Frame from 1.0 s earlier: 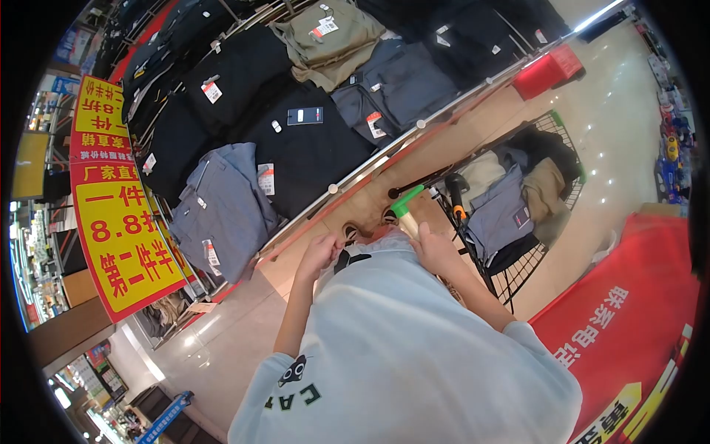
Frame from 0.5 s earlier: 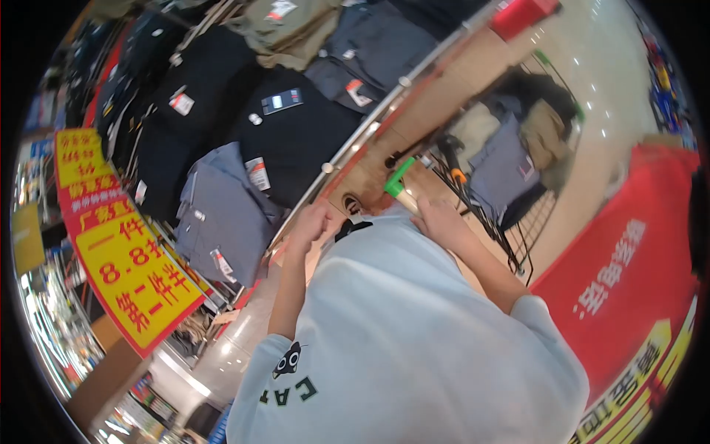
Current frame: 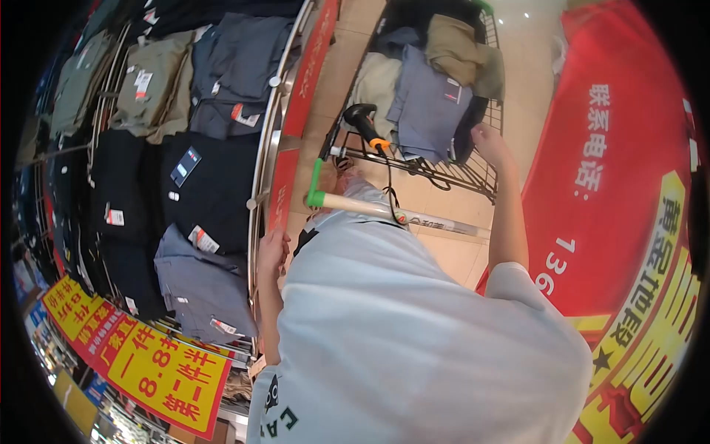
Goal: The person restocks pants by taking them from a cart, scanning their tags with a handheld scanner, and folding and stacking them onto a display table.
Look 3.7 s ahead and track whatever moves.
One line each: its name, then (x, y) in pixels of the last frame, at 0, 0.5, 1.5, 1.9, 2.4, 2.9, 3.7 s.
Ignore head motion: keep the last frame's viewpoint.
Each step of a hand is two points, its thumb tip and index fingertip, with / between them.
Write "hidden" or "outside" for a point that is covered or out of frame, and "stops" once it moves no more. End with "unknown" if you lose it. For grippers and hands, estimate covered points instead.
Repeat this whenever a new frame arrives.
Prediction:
blue-gray folded pants: (428, 107) (424, 102) (418, 108) (419, 103) (422, 105) (422, 105) (418, 92)
khaki folded pants: (460, 53) (460, 53) (460, 53) (460, 53) (452, 39) (452, 38) (460, 47)
left hand: (279, 226)/(287, 241) (280, 230)/(288, 240) (214, 280)/(220, 277) (215, 277)/(215, 282) (219, 279)/(220, 283) (226, 287)/(227, 289) (228, 281)/(228, 284)
right hand: (469, 129)/(474, 128) (430, 104)/(462, 113) (442, 99)/(463, 98) (428, 97)/(451, 97) (439, 60)/(479, 53) (438, 56)/(467, 55) (401, 109)/(438, 90)

